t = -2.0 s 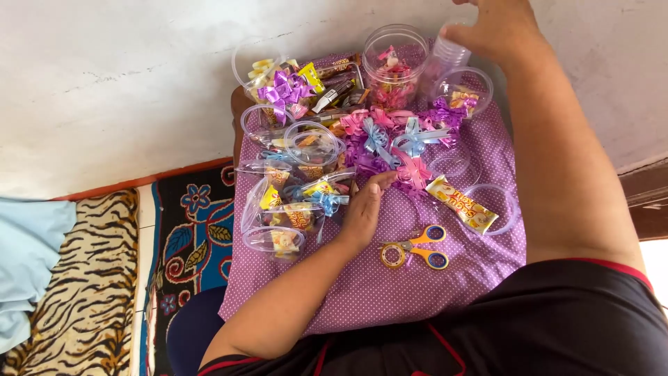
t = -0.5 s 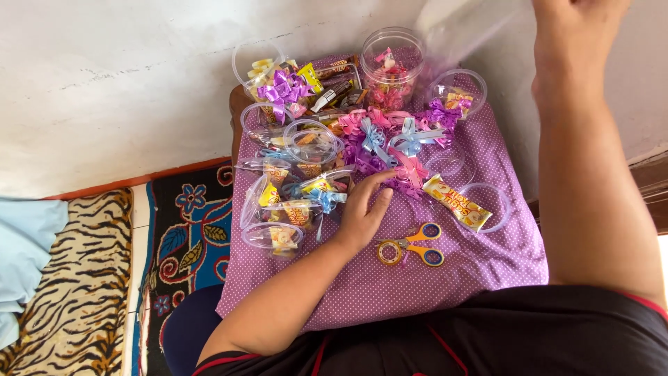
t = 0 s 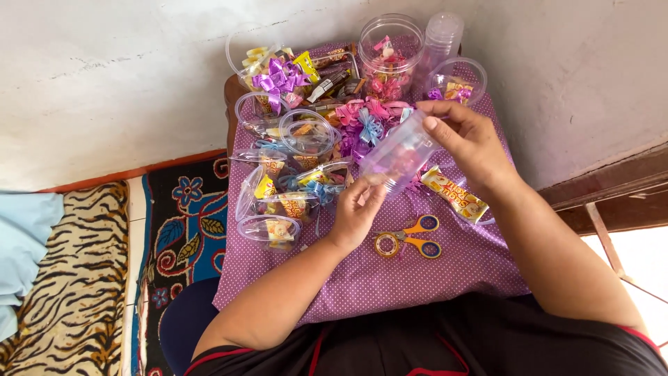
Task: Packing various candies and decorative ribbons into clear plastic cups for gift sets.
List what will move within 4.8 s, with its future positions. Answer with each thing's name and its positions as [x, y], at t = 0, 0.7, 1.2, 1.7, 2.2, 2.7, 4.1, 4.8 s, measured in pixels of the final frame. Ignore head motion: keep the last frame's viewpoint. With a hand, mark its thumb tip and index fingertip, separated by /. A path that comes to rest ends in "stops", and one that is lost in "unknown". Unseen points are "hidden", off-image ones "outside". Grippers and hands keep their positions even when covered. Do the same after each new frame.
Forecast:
short stack of clear plastic cups: [398, 155] [398, 149] [394, 144] [396, 146] [494, 54] [451, 12] [449, 30] [449, 30]
clear plastic cup: [415, 136] [474, 111] [482, 145] [401, 207] [401, 207] [401, 207] [406, 185] [392, 179]
left hand: [384, 189]/[391, 181] [375, 183]/[386, 179] [370, 180]/[382, 175] [369, 178]/[380, 173] [362, 181]/[381, 161] [360, 177]/[379, 160] [347, 178]/[374, 153] [403, 205]/[366, 147]
right hand: [424, 116]/[419, 105] [523, 80]/[493, 79] [518, 95]/[489, 103] [401, 182]/[413, 116] [479, 69]/[491, 48] [464, 2]/[486, 9] [416, 205]/[388, 176] [402, 209]/[383, 164]

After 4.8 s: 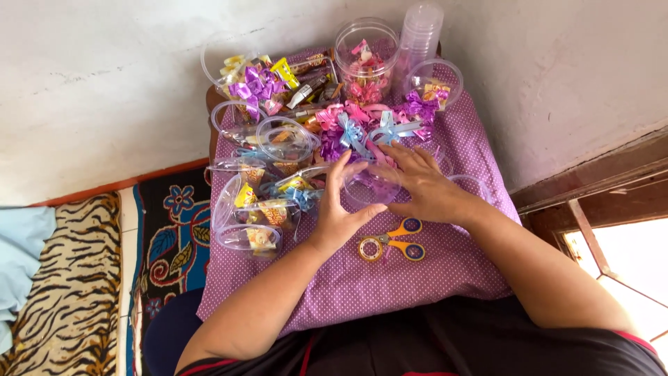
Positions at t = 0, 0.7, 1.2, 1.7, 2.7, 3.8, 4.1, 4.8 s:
yellow snack packet: [431, 200] [431, 200] [431, 200] [438, 198] [419, 181] [389, 224] [381, 219] [384, 210]
left hand: [385, 208]/[346, 151] [386, 208]/[350, 155] [387, 210]/[346, 153] [387, 212]/[349, 154] [396, 226]/[374, 180] [369, 214]/[376, 205] [361, 205]/[372, 196] [370, 211]/[378, 202]
right hand: [386, 212]/[365, 167] [409, 177]/[395, 168] [454, 127]/[452, 118] [420, 184]/[421, 169] [417, 171]/[428, 141] [381, 219]/[373, 208] [388, 212]/[372, 212] [394, 216]/[387, 201]

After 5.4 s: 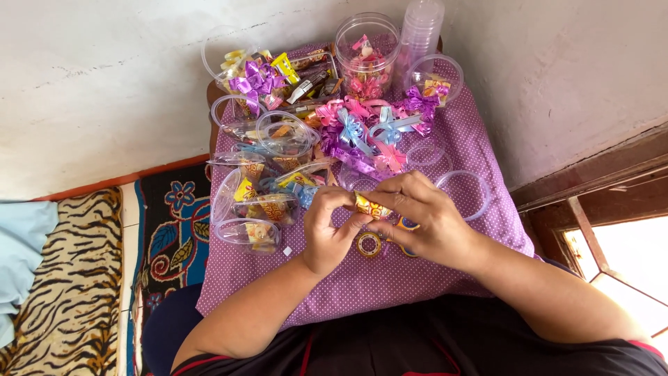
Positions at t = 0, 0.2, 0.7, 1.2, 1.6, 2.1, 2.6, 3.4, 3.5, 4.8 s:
clear plastic cup: [362, 180] [362, 180] [362, 180] [382, 199] [385, 197] [381, 207] [369, 197] [362, 184] [361, 182] [354, 184]
yellow snack packet: [373, 207] [385, 189] [399, 161] [395, 174] [387, 194] [380, 206] [366, 198] [359, 189] [359, 188] [353, 187]
left hand: [368, 213]/[356, 204] [352, 214]/[357, 193] [368, 209]/[353, 172] [389, 216]/[362, 161] [396, 226]/[383, 171] [392, 228]/[394, 187] [384, 213]/[381, 181] [382, 199]/[370, 170] [379, 200]/[367, 170] [373, 195]/[361, 165]
right hand: [368, 229]/[367, 199] [383, 201]/[381, 181] [403, 164]/[406, 146] [394, 180]/[396, 171] [389, 196]/[384, 180] [385, 214]/[385, 211] [368, 230]/[366, 204] [384, 184]/[378, 174] [390, 173]/[385, 165] [371, 57]/[375, 52]

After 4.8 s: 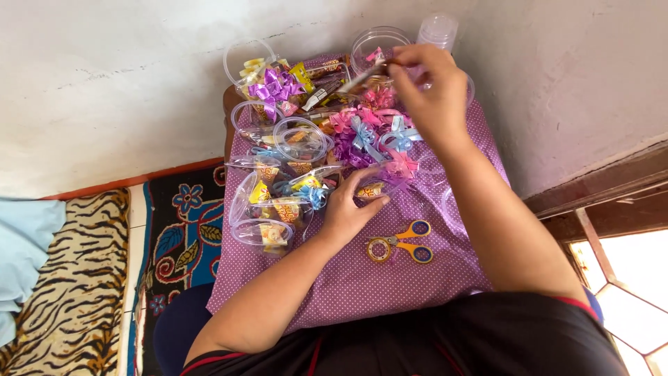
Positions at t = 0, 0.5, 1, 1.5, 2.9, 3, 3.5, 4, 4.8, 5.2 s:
brown chocolate wafer packet: [363, 76] [405, 127] [413, 122] [389, 147] [373, 173] [374, 176] [367, 173] [368, 174] [371, 173] [361, 173]
left hand: [386, 201]/[375, 171] [387, 201]/[376, 173] [389, 203]/[376, 169] [396, 210]/[352, 151] [367, 194]/[360, 172] [369, 196]/[362, 175] [364, 192]/[358, 174] [368, 193]/[360, 174] [368, 193]/[361, 177] [361, 186]/[359, 173]
right hand: [391, 67]/[395, 63] [430, 96]/[430, 95] [455, 98]/[447, 88] [413, 118]/[405, 112] [374, 161]/[375, 159] [373, 162]/[375, 161] [366, 167]/[360, 157] [368, 163]/[366, 164] [371, 160]/[377, 142] [354, 184]/[362, 156]

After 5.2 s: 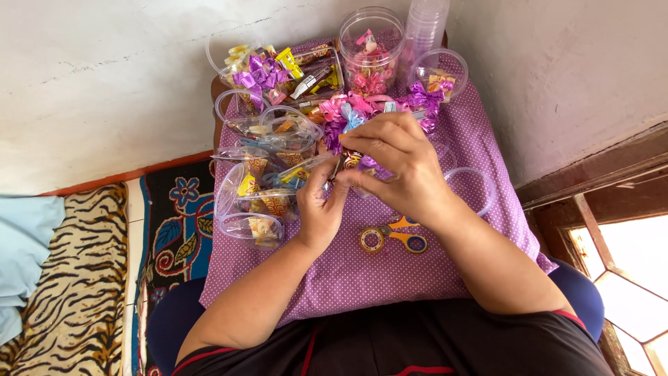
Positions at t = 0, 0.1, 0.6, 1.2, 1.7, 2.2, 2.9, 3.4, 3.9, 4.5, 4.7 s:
brown chocolate wafer packet: [347, 162] [345, 164] [381, 149] [372, 168] [368, 179] stops
left hand: [348, 175]/[346, 162] [349, 174]/[345, 161] [378, 194]/[345, 144] [381, 193]/[364, 152] [380, 192]/[372, 176] [380, 190]/[371, 170] [379, 189]/[371, 170] [381, 191]/[371, 178] [380, 189]/[370, 180] [385, 198]/[342, 144] [381, 194]/[350, 145]
right hand: [338, 174]/[344, 145] [342, 168]/[342, 148] [376, 156]/[376, 141] [373, 176]/[364, 161] [378, 176]/[385, 174] [384, 193]/[386, 180] [382, 182]/[386, 183] [382, 186]/[381, 179] [381, 185]/[380, 177] [384, 188]/[383, 186] [379, 185]/[381, 181]

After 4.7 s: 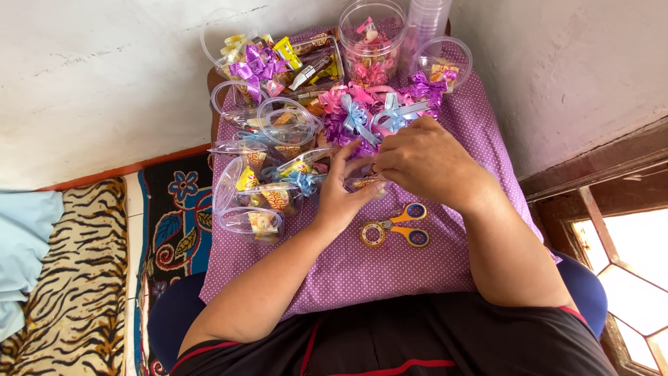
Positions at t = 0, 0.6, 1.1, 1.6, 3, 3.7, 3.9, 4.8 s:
left hand: [385, 186]/[352, 136] [389, 194]/[377, 158] [384, 183]/[370, 156] [382, 187]/[370, 156] [384, 186]/[375, 163] [379, 178]/[371, 158] stops
right hand: [382, 178]/[384, 174] [388, 183]/[382, 176] [379, 167]/[373, 165] [386, 172]/[377, 175] [374, 182]/[372, 172] [383, 27]/[382, 32] [375, 43]/[378, 43] [365, 44]/[382, 41]

